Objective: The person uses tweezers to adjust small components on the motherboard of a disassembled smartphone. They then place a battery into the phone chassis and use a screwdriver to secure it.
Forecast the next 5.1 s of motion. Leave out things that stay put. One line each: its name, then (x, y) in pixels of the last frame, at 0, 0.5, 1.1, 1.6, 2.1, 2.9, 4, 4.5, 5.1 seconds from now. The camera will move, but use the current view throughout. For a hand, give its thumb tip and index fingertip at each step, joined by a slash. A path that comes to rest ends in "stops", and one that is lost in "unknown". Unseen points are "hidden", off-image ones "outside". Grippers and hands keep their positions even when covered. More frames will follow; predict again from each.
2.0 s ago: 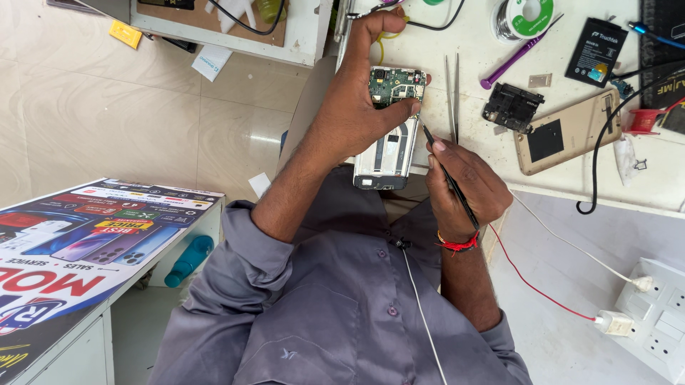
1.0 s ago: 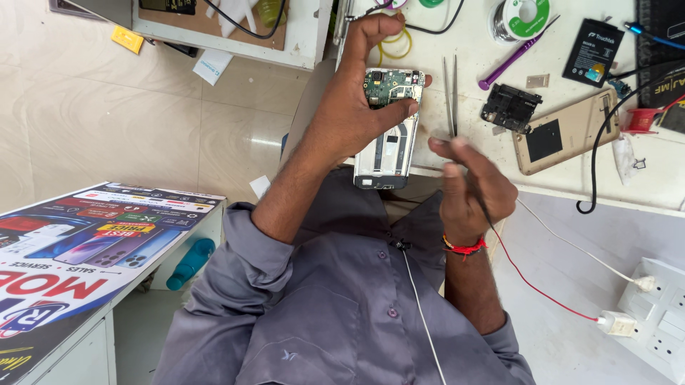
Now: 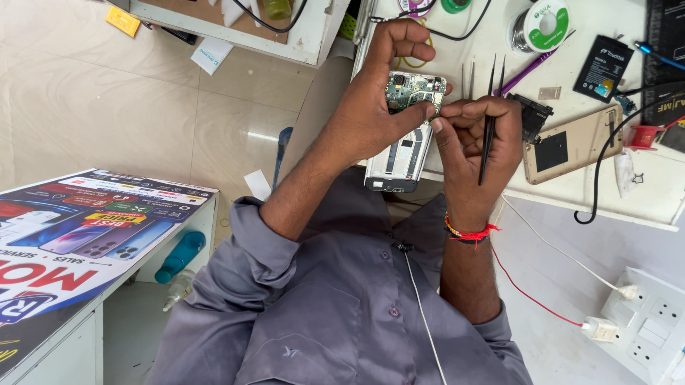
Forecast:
black tweezers: (489, 121) (484, 119) (481, 118) (478, 117) (477, 117) (475, 118) stops
right hand: (438, 117)/(466, 115) (434, 118)/(465, 111) (442, 124)/(468, 115) (438, 122)/(465, 120) (435, 122)/(464, 120) (438, 127)/(462, 118) (433, 130)/(462, 117) (437, 128)/(459, 121) (432, 124)/(461, 120)

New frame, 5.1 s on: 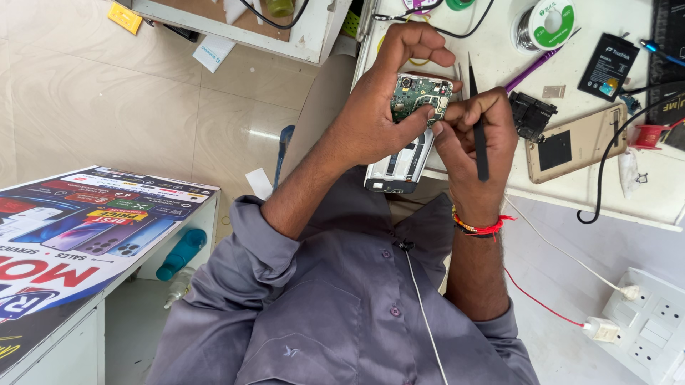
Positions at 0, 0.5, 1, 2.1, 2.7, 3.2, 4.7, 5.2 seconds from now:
disassembled smartphone chassis with green motherboard: (408, 133) (407, 134) (407, 136) (406, 135) (407, 135) (409, 134) (434, 137) (437, 123)
black tweezers: (477, 118) (477, 117) (475, 117) (476, 117) (475, 117) (478, 118) (518, 174) (592, 186)
left hand: (425, 108)/(432, 44) (426, 107)/(431, 45) (426, 110)/(432, 48) (426, 112)/(433, 44) (425, 113)/(434, 46) (428, 112)/(433, 47) (449, 128)/(471, 67) (444, 107)/(464, 60)
right hand: (438, 124)/(467, 119) (442, 132)/(465, 121) (442, 133)/(462, 127) (438, 133)/(465, 127) (439, 132)/(464, 124) (442, 133)/(466, 124) (497, 137)/(509, 133) (640, 206)/(585, 159)

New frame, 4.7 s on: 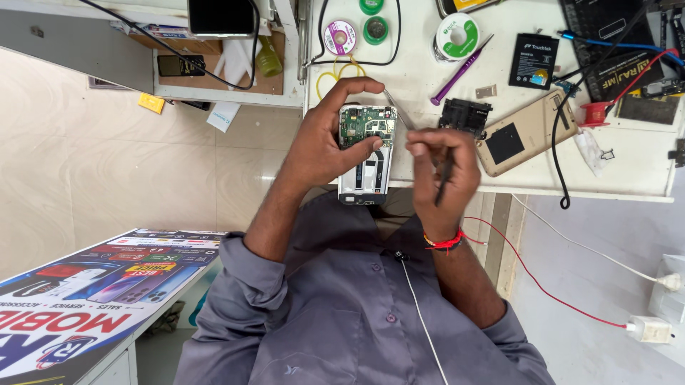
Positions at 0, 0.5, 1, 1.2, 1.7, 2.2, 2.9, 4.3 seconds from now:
disassembled smartphone chassis with green motherboard: (365, 154) (363, 140) (361, 143) (361, 143) (363, 142) (360, 139) (357, 138) (364, 136)
black tweezers: (445, 171) (517, 168) (512, 174) (514, 174) (504, 186) (497, 183) stops
left hand: (377, 144)/(378, 91) (367, 128)/(370, 87) (360, 134)/(352, 82) (352, 135)/(353, 82) (358, 129)/(357, 84) (366, 126)/(355, 81) (359, 120)/(359, 82) (365, 198)/(362, 176)
right hand: (420, 143)/(427, 138) (560, 179)/(507, 145) (537, 206)/(511, 140) (535, 191)/(507, 140) (492, 163)/(502, 157) (481, 160)/(493, 155) (472, 159)/(484, 154) (478, 159)/(488, 145)

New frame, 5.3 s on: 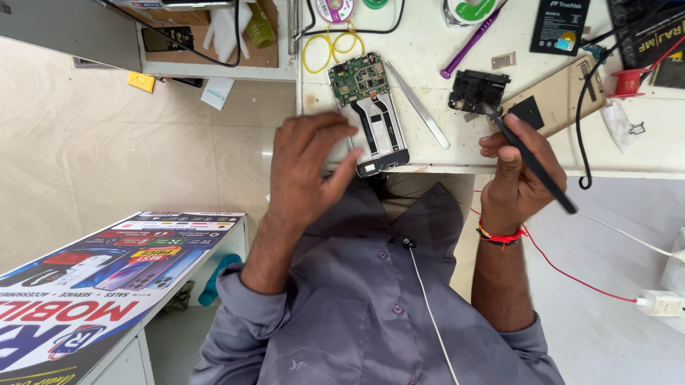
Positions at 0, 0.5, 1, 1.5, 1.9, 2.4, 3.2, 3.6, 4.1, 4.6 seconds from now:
black tweezers: (531, 161) (516, 151) (502, 155) (514, 149) (501, 131) (433, 152) (446, 113) (466, 109) (459, 120) (456, 121)
black plastic motherboard cover: (478, 92) (478, 92) (478, 92) (478, 92) (474, 99) (374, 130) (328, 107) (351, 91) (358, 85) (356, 82)
left hand: (359, 152)/(352, 129) (322, 143)/(347, 90) (318, 146)/(333, 86) (315, 146)/(330, 92) (321, 165)/(313, 124) (356, 152)/(343, 95) (332, 136)/(300, 84) (354, 125)/(324, 69) (360, 120)/(332, 65) (360, 117)/(331, 62)
right hand: (504, 147)/(511, 118) (489, 133)/(507, 128) (484, 140)/(497, 126) (487, 115)/(504, 101) (460, 120)/(487, 102) (375, 143)/(384, 120) (409, 112)/(414, 100) (427, 103)/(430, 101) (422, 120)/(425, 114) (422, 121)/(425, 117)

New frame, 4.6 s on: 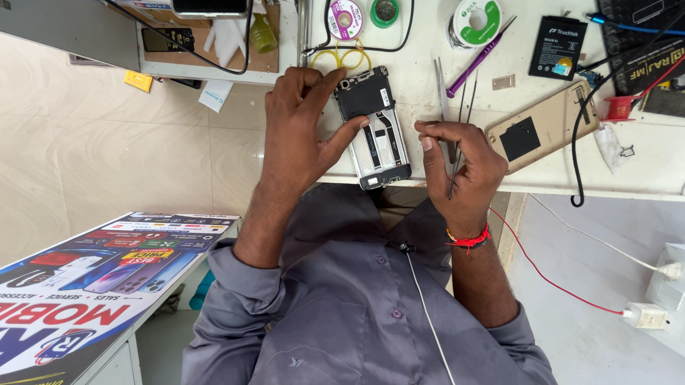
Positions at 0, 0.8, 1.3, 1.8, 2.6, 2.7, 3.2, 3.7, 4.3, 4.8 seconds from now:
black tweezers: (460, 135) (465, 113) (427, 108) (415, 117) stops
black plastic motherboard cover: (364, 93) (341, 136) (343, 137) (340, 136) (342, 129) (342, 131) (342, 129) (331, 137) (315, 157) (318, 150)
black phone battery: (558, 47) (558, 47) (558, 47) (558, 47) (548, 44) (544, 48) (539, 62) (485, 107) (383, 145) (383, 146)
left hand: (366, 126)/(340, 72) (350, 165)/(319, 117) (352, 165)/(321, 118) (350, 163)/(319, 116) (351, 155)/(319, 110) (352, 155)/(319, 111) (350, 155)/(319, 109) (339, 166)/(311, 118) (320, 194)/(295, 139) (324, 185)/(298, 132)
right hand: (428, 134)/(430, 130) (444, 139)/(431, 117) (429, 133)/(421, 108) (444, 135)/(453, 110) (555, 58)/(565, 16) (556, 54)/(566, 22) (569, 43)/(558, 43) (541, 89)/(530, 86) (397, 110)/(391, 110) (386, 114)/(383, 112)

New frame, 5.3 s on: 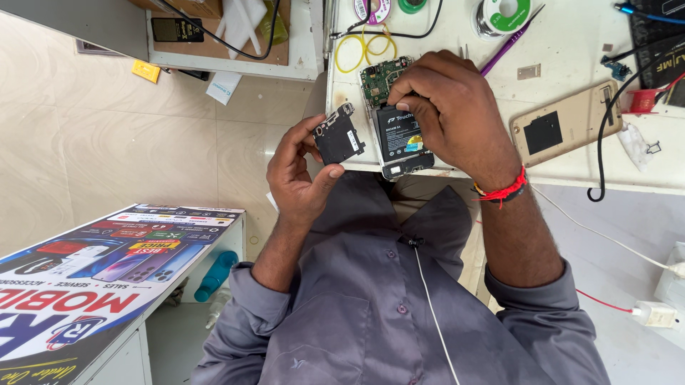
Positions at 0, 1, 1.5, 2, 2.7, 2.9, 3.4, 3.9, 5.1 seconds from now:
black plastic motherboard cover: (338, 136) (347, 140) (346, 137) (393, 170) (398, 183) (397, 192) (394, 191) stops
black phone battery: (402, 134) (403, 138) (401, 139) (401, 134) (399, 134) (396, 137) stops
left hand: (344, 172)/(317, 119) (354, 176)/(324, 122) (354, 175)/(323, 120) (389, 203)/(374, 147) (395, 205)/(384, 159) (392, 212)/(386, 166) (390, 210)/(381, 166) stops
right hand: (404, 101)/(400, 98) (391, 194)/(409, 98) (390, 193)/(408, 104) (399, 190)/(409, 105) (434, 151)/(416, 112) (410, 135)/(405, 108) (406, 127)/(393, 106) (407, 125)/(390, 107) (415, 120)/(390, 117)

